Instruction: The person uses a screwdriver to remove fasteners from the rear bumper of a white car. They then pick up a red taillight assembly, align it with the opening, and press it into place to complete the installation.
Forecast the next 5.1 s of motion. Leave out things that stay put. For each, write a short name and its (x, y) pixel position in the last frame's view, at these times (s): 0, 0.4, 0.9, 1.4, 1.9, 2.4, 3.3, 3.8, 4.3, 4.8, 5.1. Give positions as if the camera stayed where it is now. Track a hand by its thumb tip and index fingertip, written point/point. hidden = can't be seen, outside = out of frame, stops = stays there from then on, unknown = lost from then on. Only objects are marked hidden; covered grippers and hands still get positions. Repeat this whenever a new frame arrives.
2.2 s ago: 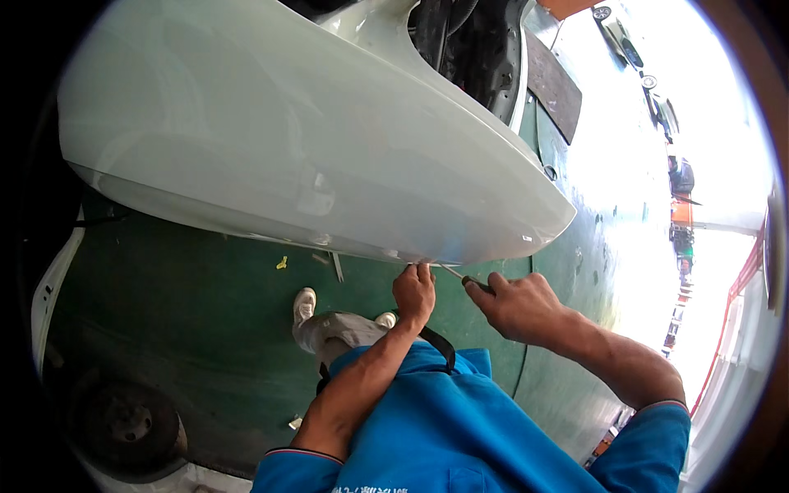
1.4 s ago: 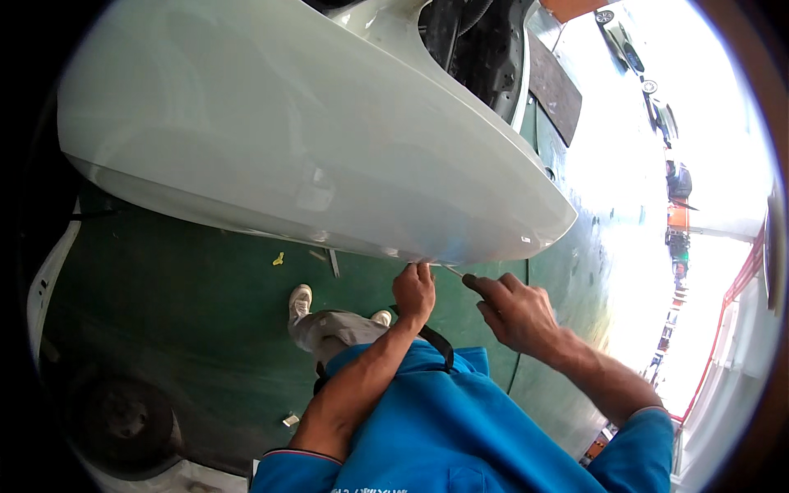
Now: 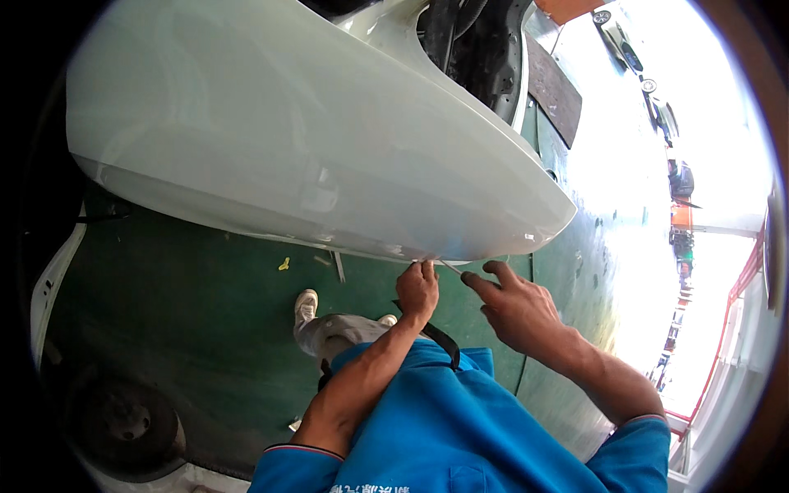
black and yellow screwdriver: (467, 277) (473, 275) (474, 272) (474, 272) (469, 285) (477, 287) (482, 281) (494, 284) (477, 277) (462, 271) (449, 281)
right hand: (482, 303)/(476, 280) (485, 287)/(489, 279) (486, 283)/(494, 268) (486, 281)/(495, 264) (480, 309)/(479, 290) (484, 309)/(497, 287) (494, 301)/(508, 278) (485, 282)/(486, 272) (436, 256)/(442, 245) (453, 270)/(455, 264) (445, 284)/(444, 279)

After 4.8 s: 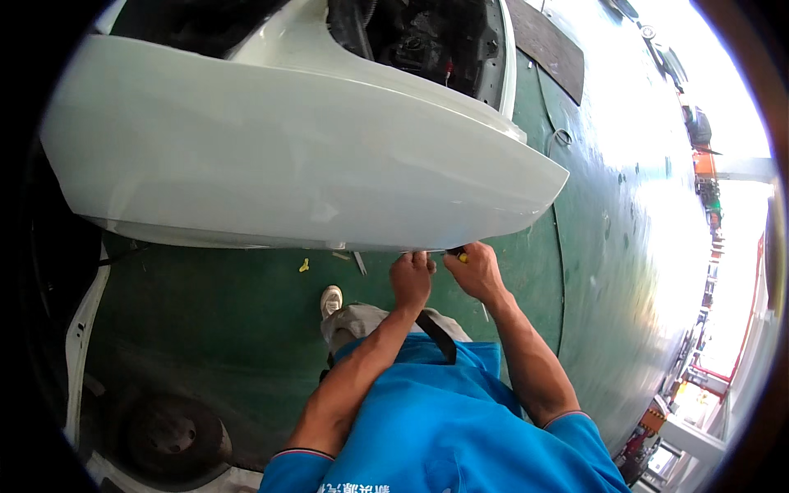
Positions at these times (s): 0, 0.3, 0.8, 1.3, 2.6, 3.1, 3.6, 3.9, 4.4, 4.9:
black and yellow screwdriver: (460, 256) (450, 268) (444, 263) hidden (446, 268) (453, 308) (508, 309) (502, 313) (504, 314) (499, 308)
small dark screw: hidden hidden hidden hidden hidden (437, 280) (436, 297) (435, 307) (443, 307) (438, 294)
left hand: (420, 247)/(429, 261) (419, 249)/(425, 255) (414, 245)/(418, 253) (419, 249)/(418, 257) (415, 247)/(417, 253) (432, 283)/(436, 275) (414, 295)/(419, 290) (425, 304)/(433, 300) (435, 306)/(441, 301) (429, 294)/(438, 290)
right hand: (449, 257)/(452, 250) (446, 272)/(446, 266) (439, 264)/(445, 263) (435, 263)/(443, 263) (433, 260)/(434, 257) (441, 280)/(437, 280) (552, 296)/(554, 282) (548, 304)/(552, 291) (553, 303)/(553, 293) (537, 310)/(533, 293)

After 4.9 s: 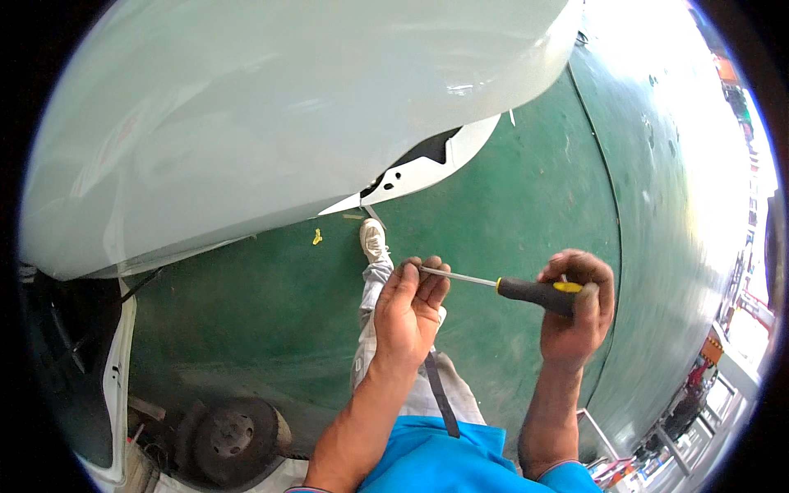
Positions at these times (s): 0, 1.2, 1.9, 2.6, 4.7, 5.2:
black and yellow screwdriver: (513, 288) (440, 239) (416, 252) (401, 254) (372, 251) (369, 249)
left hand: (405, 269)/(417, 260) (385, 204)/(406, 192) (382, 202)/(407, 194) (379, 206)/(398, 207) (375, 211)/(393, 213) (374, 213)/(392, 219)
right hand: (583, 290)/(575, 252) (458, 289)/(474, 247) (433, 305)/(433, 269) (420, 308)/(417, 273) (415, 303)/(367, 266) (418, 289)/(363, 230)

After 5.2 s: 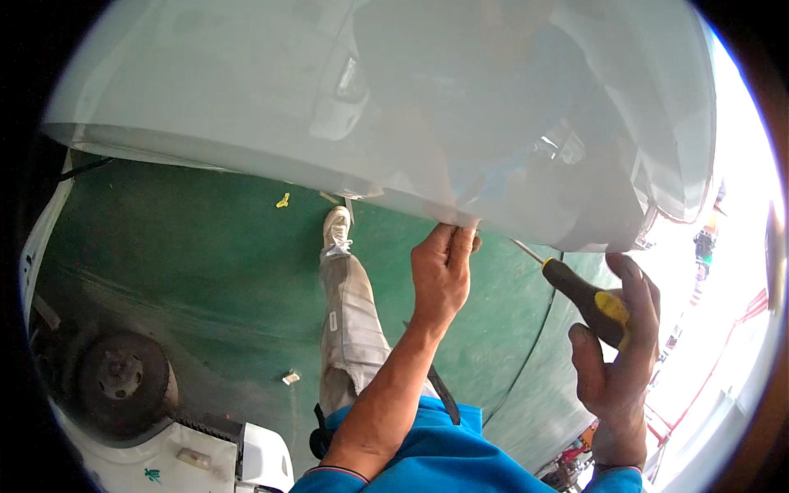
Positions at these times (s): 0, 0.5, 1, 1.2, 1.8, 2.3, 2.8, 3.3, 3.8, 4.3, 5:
black and yellow screwdriver: (562, 277) (546, 292) (557, 291) (542, 296) (510, 309) (529, 295) (529, 299) (527, 302) (541, 348) (536, 332) (531, 314)
right hand: (574, 317)/(614, 274) (552, 344)/(570, 315) (568, 338)/(602, 284) (566, 344)/(585, 302) (518, 361)/(537, 334) (536, 347)/(572, 306) (532, 350)/(580, 310) (525, 355)/(541, 344) (550, 317)/(552, 301) (476, 223)/(485, 217) (513, 287)/(511, 281)

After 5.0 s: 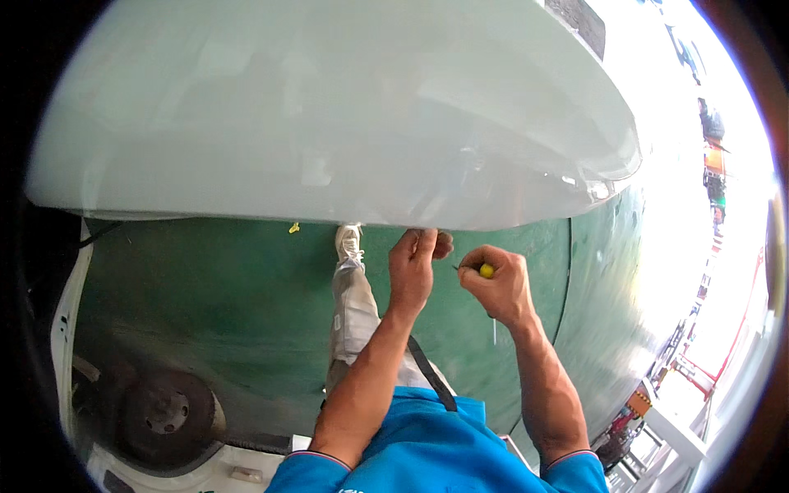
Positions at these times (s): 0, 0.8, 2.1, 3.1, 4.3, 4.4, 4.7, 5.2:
black and yellow screwdriver: (489, 293) (517, 273) hidden hidden (471, 246) (466, 242) (467, 236) (475, 232)
left hand: (429, 227)/(441, 237) (443, 262)/(452, 264) (414, 228)/(417, 233) (419, 228)/(418, 230) (413, 249)/(406, 230) (410, 244)/(410, 203) (407, 233)/(399, 190) (409, 235)/(400, 205)
right hand: (466, 272)/(466, 267) (499, 276)/(497, 251) (450, 234)/(449, 222) (450, 235)/(454, 203) (454, 239)/(451, 229) (453, 240)/(450, 230) (456, 232)/(452, 224) (465, 225)/(457, 220)

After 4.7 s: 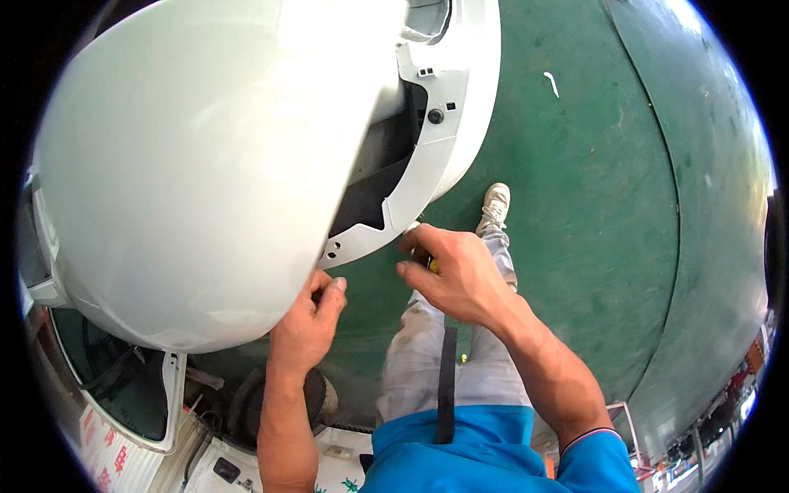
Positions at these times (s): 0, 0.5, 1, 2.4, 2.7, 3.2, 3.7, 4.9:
black and yellow screwdriver: (432, 264) (427, 264) hidden hidden (388, 291) (569, 432) (450, 435) (422, 483)
left hand: (337, 286)/(320, 236) (335, 291)/(324, 254) (331, 273)/(339, 275) (343, 276)/(348, 276) (344, 271)/(353, 277) (355, 322)/(372, 321) (328, 377)/(335, 375) (336, 349)/(350, 354)
right hand: (404, 267)/(410, 249) (399, 265)/(402, 251) (353, 280)/(351, 265) (369, 293)/(382, 282) (364, 292)/(371, 274) (620, 400)/(624, 375) (479, 464)/(485, 429) outside

